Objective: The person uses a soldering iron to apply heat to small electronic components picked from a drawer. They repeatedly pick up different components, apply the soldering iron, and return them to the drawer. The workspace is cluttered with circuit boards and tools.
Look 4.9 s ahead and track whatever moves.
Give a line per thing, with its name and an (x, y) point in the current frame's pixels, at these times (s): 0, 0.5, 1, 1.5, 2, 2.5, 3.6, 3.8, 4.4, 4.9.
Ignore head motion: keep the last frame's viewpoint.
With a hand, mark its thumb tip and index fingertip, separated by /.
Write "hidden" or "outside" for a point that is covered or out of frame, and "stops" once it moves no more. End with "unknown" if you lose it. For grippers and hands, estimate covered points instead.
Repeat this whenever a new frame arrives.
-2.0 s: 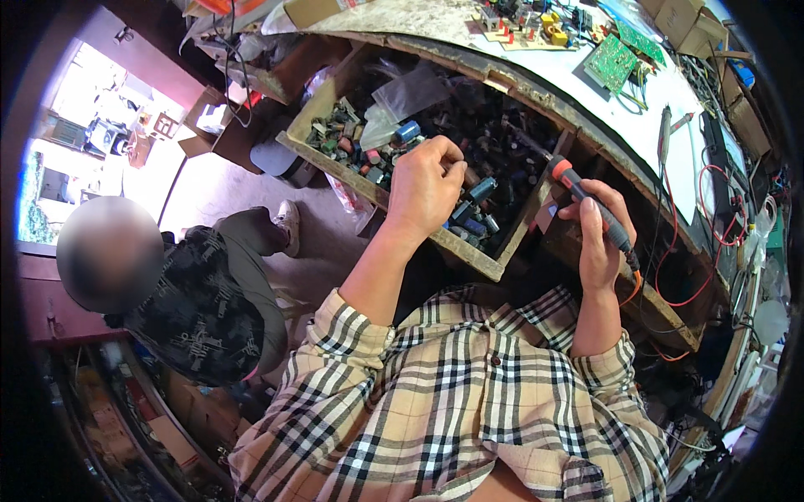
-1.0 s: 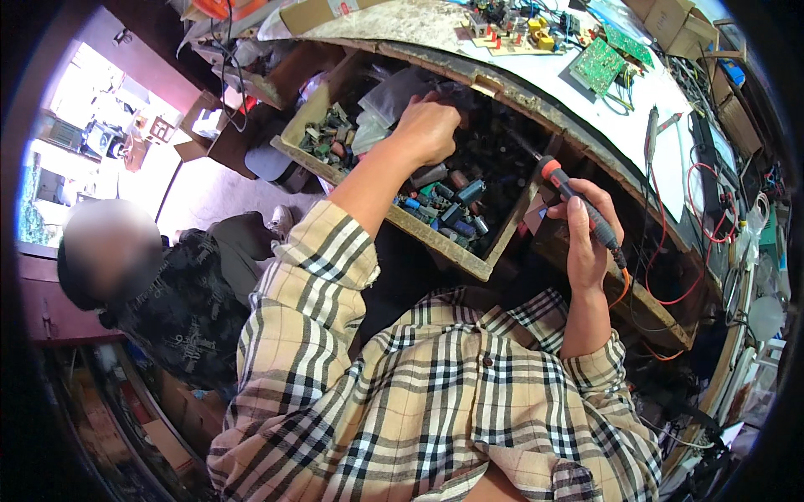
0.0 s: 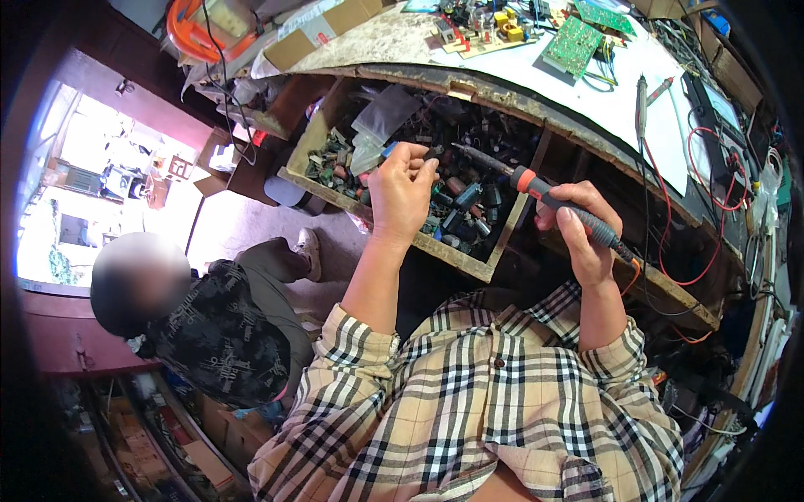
soldering iron with grey and orange handle: (540, 190) (532, 192) (525, 199) stops
right hand: (559, 213)/(551, 194) (551, 217)/(543, 198) (540, 230)/(531, 210) (535, 233)/(527, 216) (534, 230)/(527, 214) (534, 230)/(526, 214) (535, 230)/(526, 213) (537, 228)/(527, 212) stops

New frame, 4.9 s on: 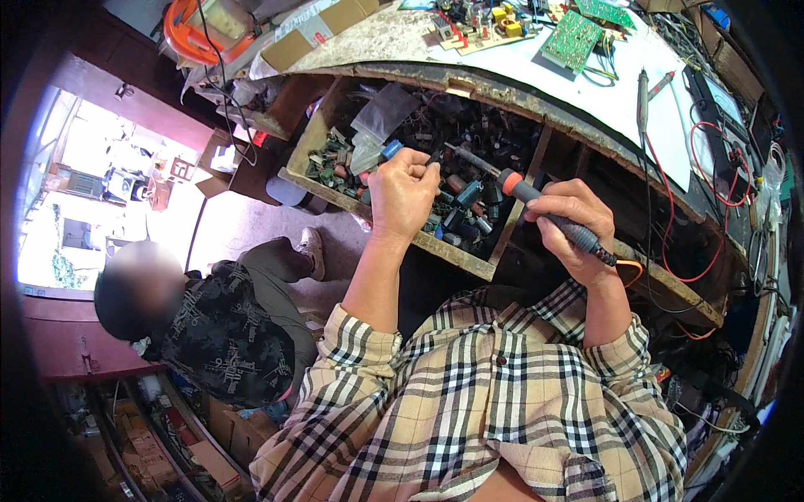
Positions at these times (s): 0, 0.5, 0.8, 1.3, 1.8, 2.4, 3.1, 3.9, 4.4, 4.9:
soldering iron with grey and orange handle: (526, 193) (524, 196) (523, 198) (523, 196) (524, 196) (524, 198) (525, 197) (555, 175) (566, 160) (568, 161)
left hand: (434, 166)/(429, 163) (435, 165)/(429, 163) (435, 166)/(430, 163) (435, 166)/(428, 162) (434, 165)/(428, 163) (433, 165)/(427, 163) (435, 165)/(432, 168) (438, 174)/(430, 166) (453, 159)/(449, 154) (451, 130)/(452, 119)
right hand: (540, 224)/(531, 205) (538, 226)/(527, 206) (538, 226)/(527, 208) (540, 226)/(529, 206) (541, 225)/(531, 205) (541, 228)/(530, 209) (540, 226)/(529, 206) (568, 192)/(561, 179) (582, 180)/(574, 164) (581, 178)/(575, 161)

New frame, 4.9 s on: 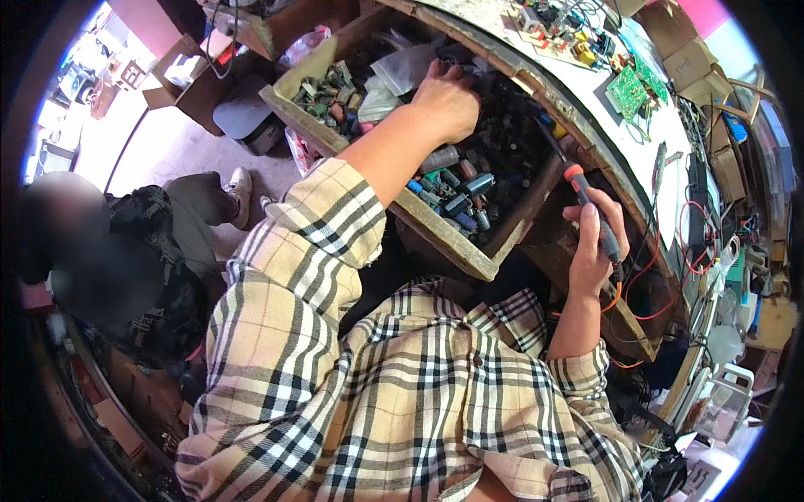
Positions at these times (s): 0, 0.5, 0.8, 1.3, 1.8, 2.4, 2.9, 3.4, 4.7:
clear plastic bag: (403, 68) (441, 51) (418, 59) (410, 47) (421, 56) (402, 46) stops
left hand: (464, 112)/(466, 101) (427, 57)/(420, 55) (393, 43)/(393, 48) (392, 42)/(383, 30) (397, 47)/(397, 39) (484, 92)/(472, 87) (475, 93)/(477, 79) (454, 80)/(445, 63) (467, 119)/(468, 114)

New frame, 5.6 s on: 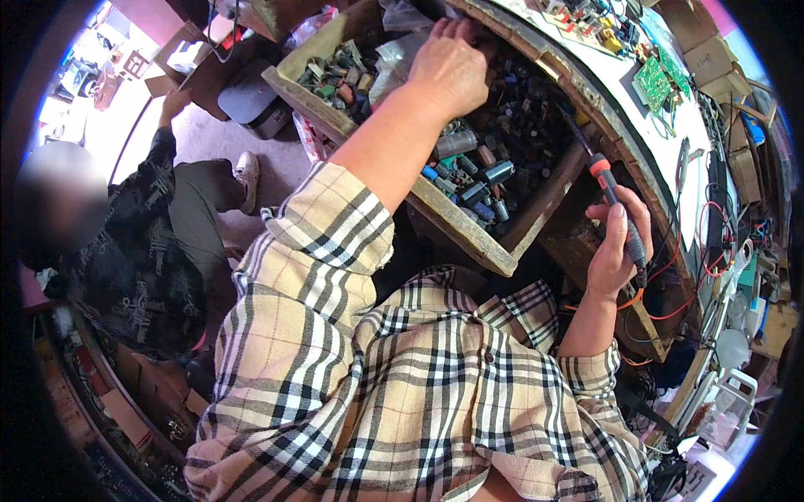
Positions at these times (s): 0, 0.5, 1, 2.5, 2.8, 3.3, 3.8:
soldering iron with grey and orange handle: (607, 181) (608, 181) (606, 179) (596, 182) (592, 180) (582, 182) (578, 189)
left hand: (478, 76)/(473, 57) (450, 49)/(435, 37) (490, 78)/(501, 63) (496, 57)/(505, 40) (481, 63)/(489, 40) (454, 104)/(452, 64) (460, 116)/(450, 79)
right hand: (616, 206)/(616, 187) (619, 206)/(617, 187) (613, 205)/(613, 187) (602, 209)/(604, 192) (596, 206)/(598, 189) (581, 205)/(586, 188) (578, 218)/(584, 199)

